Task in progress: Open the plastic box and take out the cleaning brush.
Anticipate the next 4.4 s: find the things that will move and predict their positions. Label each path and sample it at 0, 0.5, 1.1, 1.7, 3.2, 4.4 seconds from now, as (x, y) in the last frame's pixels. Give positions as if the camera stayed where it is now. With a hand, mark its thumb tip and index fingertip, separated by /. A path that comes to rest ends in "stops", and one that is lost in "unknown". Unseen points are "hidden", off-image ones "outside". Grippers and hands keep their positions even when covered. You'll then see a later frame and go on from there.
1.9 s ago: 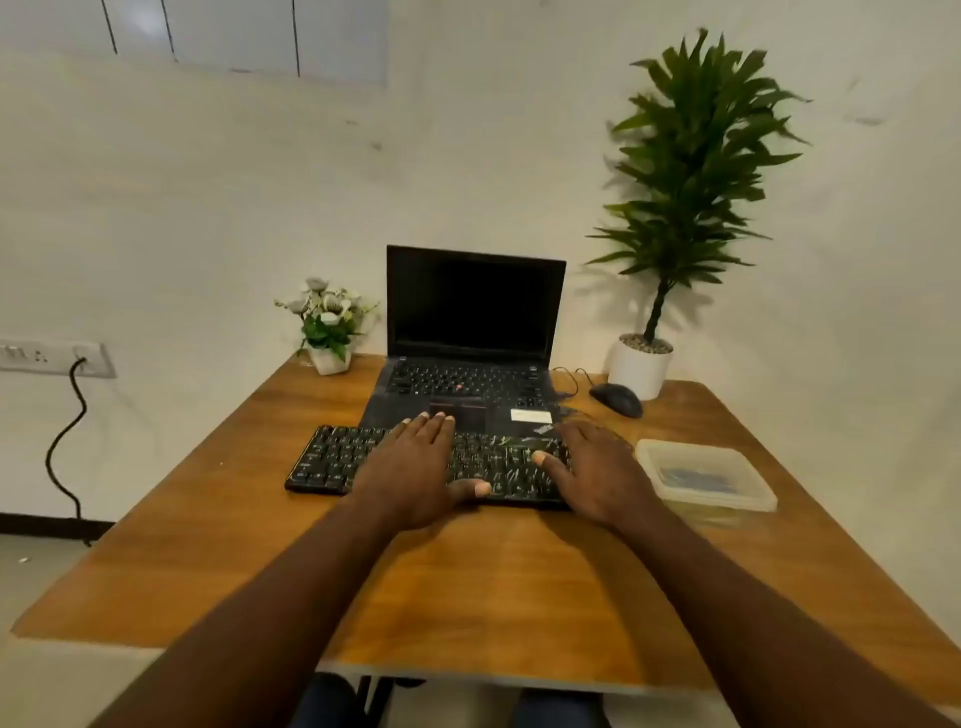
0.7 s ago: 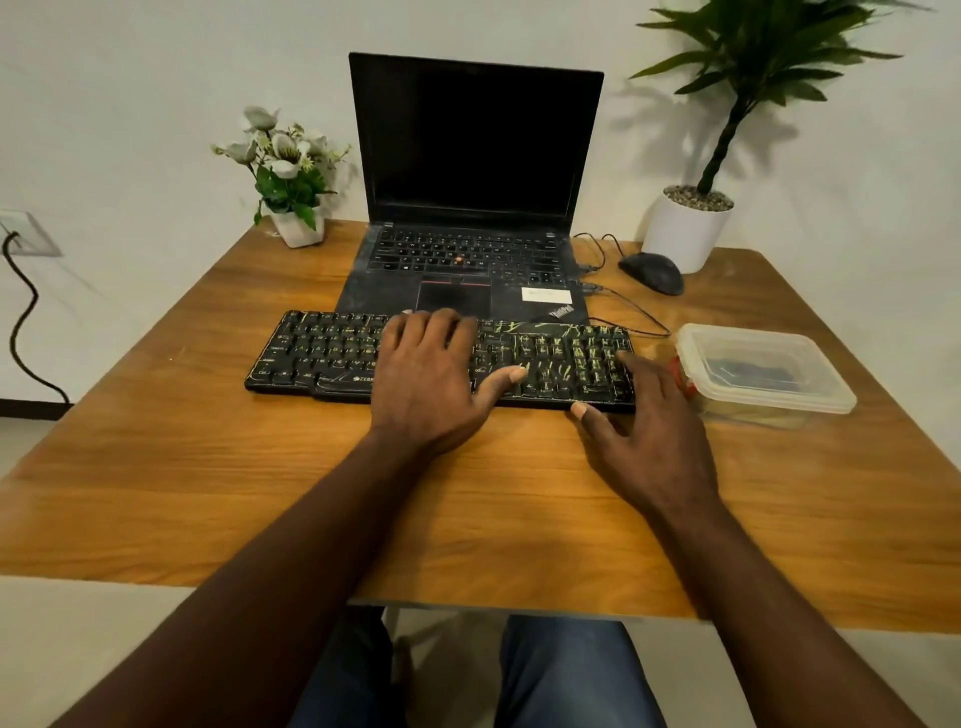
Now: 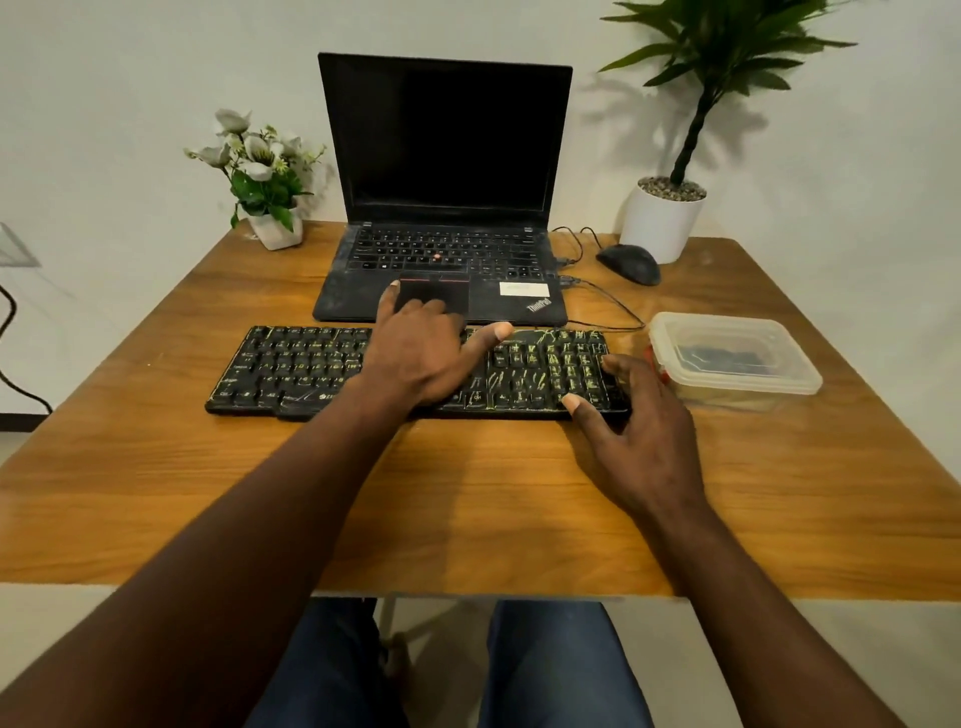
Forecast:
black external keyboard: (423, 374) (397, 443) (372, 469) (378, 463) stops
clear plastic box: (730, 374) (730, 374) (730, 374) (729, 374) (751, 465) (730, 466)
translucent plastic lid: (734, 351) (734, 351) (734, 351) (734, 351) (854, 403) (788, 389)
left hand: (504, 321)/(459, 340) (488, 392)/(451, 388) (500, 408)/(435, 416) (698, 387)/(644, 336) (837, 425)/(731, 389) (755, 468)/(702, 412)
right hand: (573, 392)/(611, 352) (597, 460)/(623, 423) (614, 463)/(632, 454) (777, 398)/(785, 398) (916, 423)/(850, 435) (830, 423)/(843, 419)

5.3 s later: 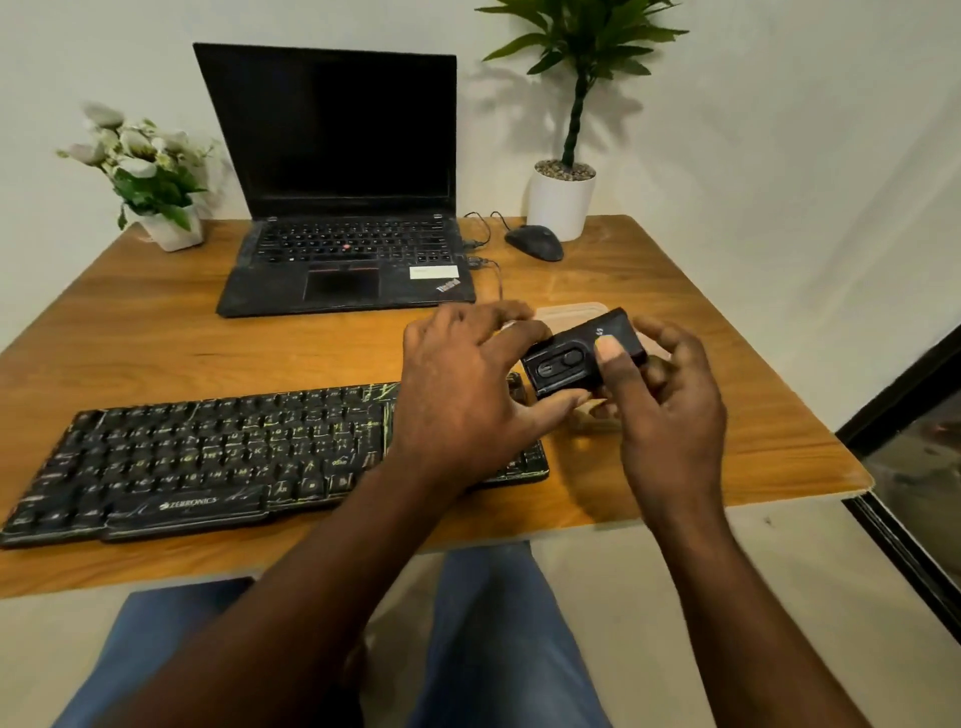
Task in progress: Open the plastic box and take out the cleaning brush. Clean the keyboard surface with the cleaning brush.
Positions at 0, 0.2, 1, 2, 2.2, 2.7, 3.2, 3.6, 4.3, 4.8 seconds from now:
black cleaning brush: (583, 353) (522, 353) (276, 399) outside outside outside outside outside outside outside
left hand: (581, 389)/(542, 324) (528, 390)/(485, 340) (298, 444)/(245, 380) (26, 578)/outside (30, 591)/outside (42, 583)/outside (34, 581)/outside (36, 580)/outside (46, 585)/outside (55, 587)/outside
right hand: (612, 342)/(636, 313) (526, 348)/(555, 316) (278, 410)/(323, 320) outside outside outside outside outside outside outside

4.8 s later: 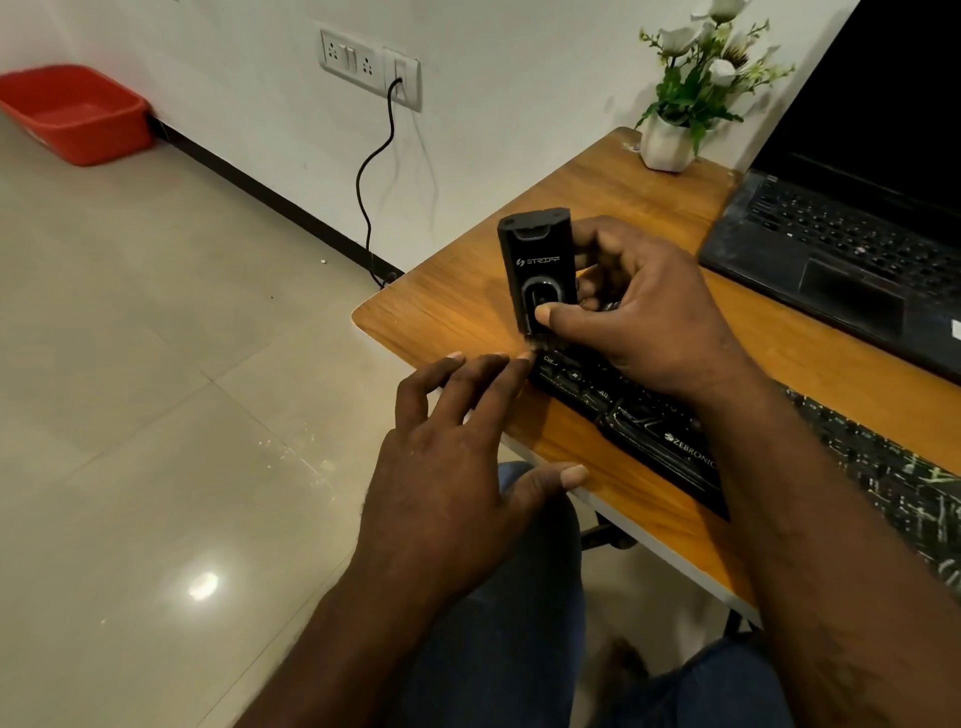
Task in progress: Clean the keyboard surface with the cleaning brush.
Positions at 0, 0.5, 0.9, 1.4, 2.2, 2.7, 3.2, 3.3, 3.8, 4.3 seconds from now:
black cleaning brush: (541, 275) (583, 248) (592, 240) (576, 253) (601, 230) (593, 241) (603, 236) (598, 241) (597, 242) (643, 220)
left hand: (587, 469)/(527, 342) (588, 468)/(527, 343) (587, 466)/(527, 340) (589, 463)/(527, 342) (621, 417)/(560, 314) (618, 408)/(560, 314) stops
right hand: (545, 306)/(549, 239) (578, 273)/(599, 201) (583, 266)/(612, 196) (576, 280)/(600, 211) (598, 257)/(614, 189) (593, 270)/(606, 206) (597, 265)/(616, 205) (598, 270)/(614, 205) (601, 268)/(619, 203) (630, 247)/(657, 194)

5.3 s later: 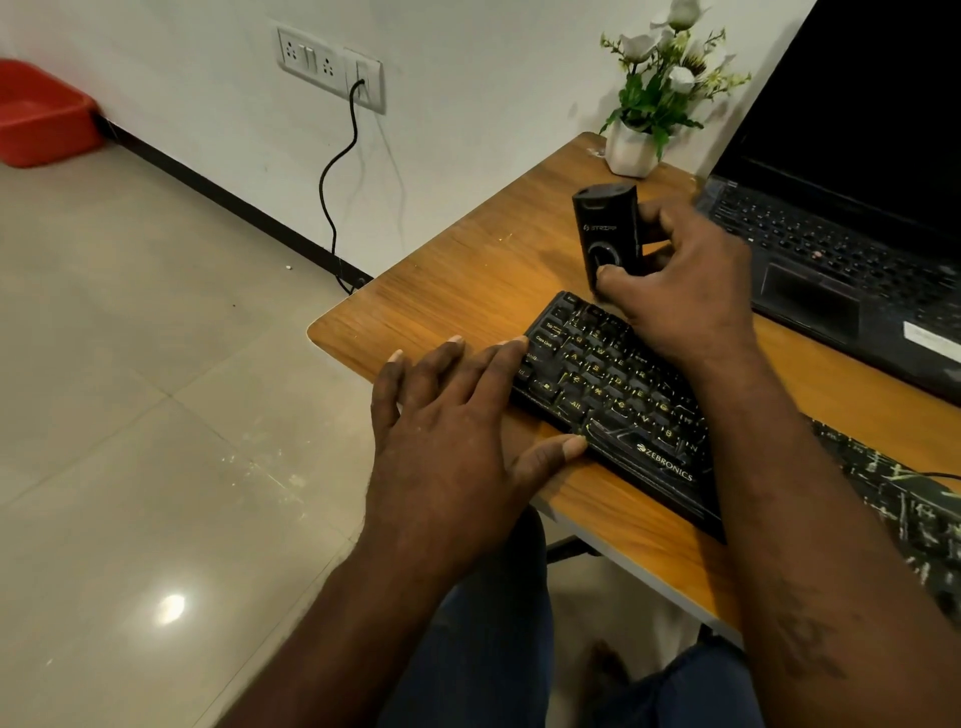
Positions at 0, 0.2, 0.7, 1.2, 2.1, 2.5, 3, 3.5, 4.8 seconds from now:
black cleaning brush: (608, 242) (595, 248) (586, 254) (590, 255) (584, 265) (574, 285) (603, 260) (611, 263) (613, 251)
right hand: (600, 265)/(623, 212) (585, 271)/(609, 216) (583, 277)/(604, 221) (583, 281)/(603, 221) (578, 298)/(593, 241) (566, 318)/(577, 256) (575, 294)/(616, 241) (583, 299)/(622, 241) (588, 284)/(628, 226)

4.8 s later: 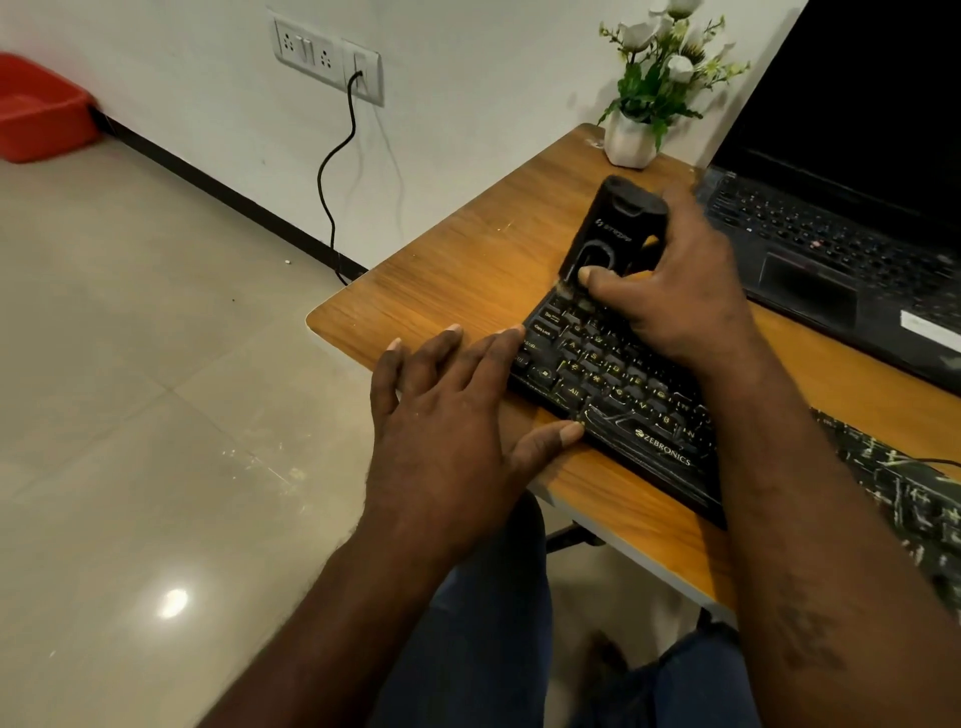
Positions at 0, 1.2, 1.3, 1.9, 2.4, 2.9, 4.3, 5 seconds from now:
black cleaning brush: (611, 239) (573, 284) (573, 285) (563, 282) (560, 296) (557, 282) (544, 298) (532, 354)
left hand: (582, 412)/(520, 311) (581, 414)/(520, 311) (581, 414)/(520, 311) (582, 416)/(515, 309) (580, 418)/(514, 310) (580, 416)/(513, 314) (575, 416)/(503, 312) (539, 413)/(489, 324)
right hand: (586, 272)/(626, 214) (576, 313)/(570, 280) (576, 311)/(571, 276) (564, 311)/(559, 271) (571, 319)/(558, 290) (548, 319)/(548, 259) (540, 331)/(530, 272) (528, 393)/(534, 334)

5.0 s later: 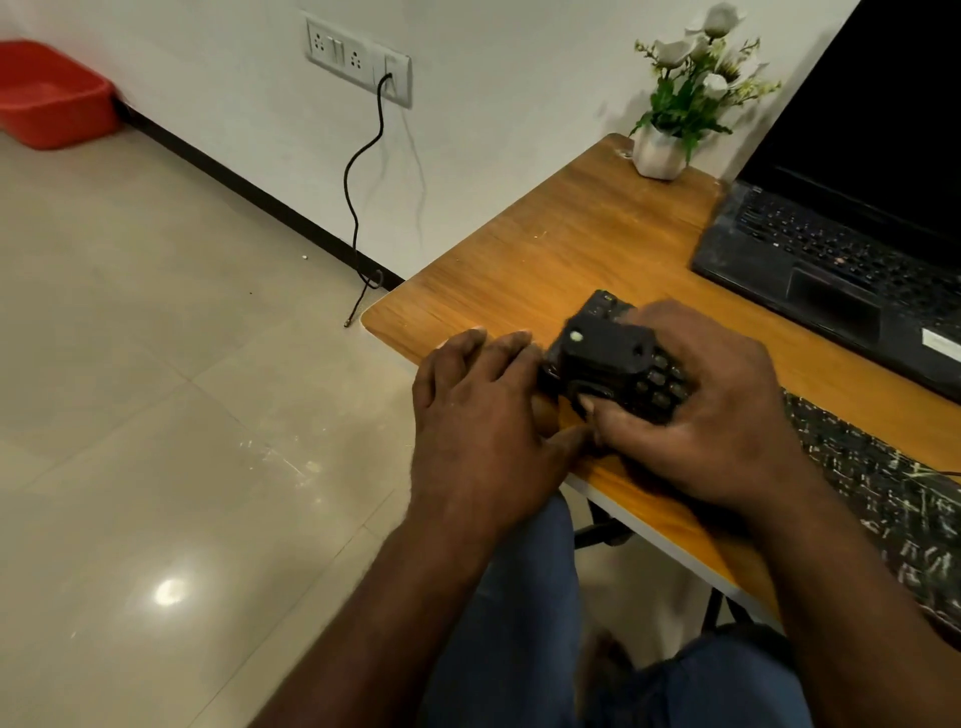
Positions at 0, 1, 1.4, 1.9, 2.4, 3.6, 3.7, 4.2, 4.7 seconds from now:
black cleaning brush: (599, 359) (602, 370) (599, 372) (601, 346) (644, 344) (585, 306) (583, 310) (578, 325) (583, 324)
left hand: (602, 414)/(548, 327) (586, 406)/(564, 327) (583, 410)/(564, 337) (586, 415)/(567, 332) (587, 419)/(562, 331) (573, 390)/(548, 339) stops
right hand: (594, 395)/(601, 339) (575, 385)/(608, 350) (577, 392)/(607, 362) (569, 366)/(614, 331) (606, 363)/(658, 339) (576, 340)/(581, 261) (579, 344)/(578, 273) (571, 358)/(572, 283) (574, 358)/(580, 285)

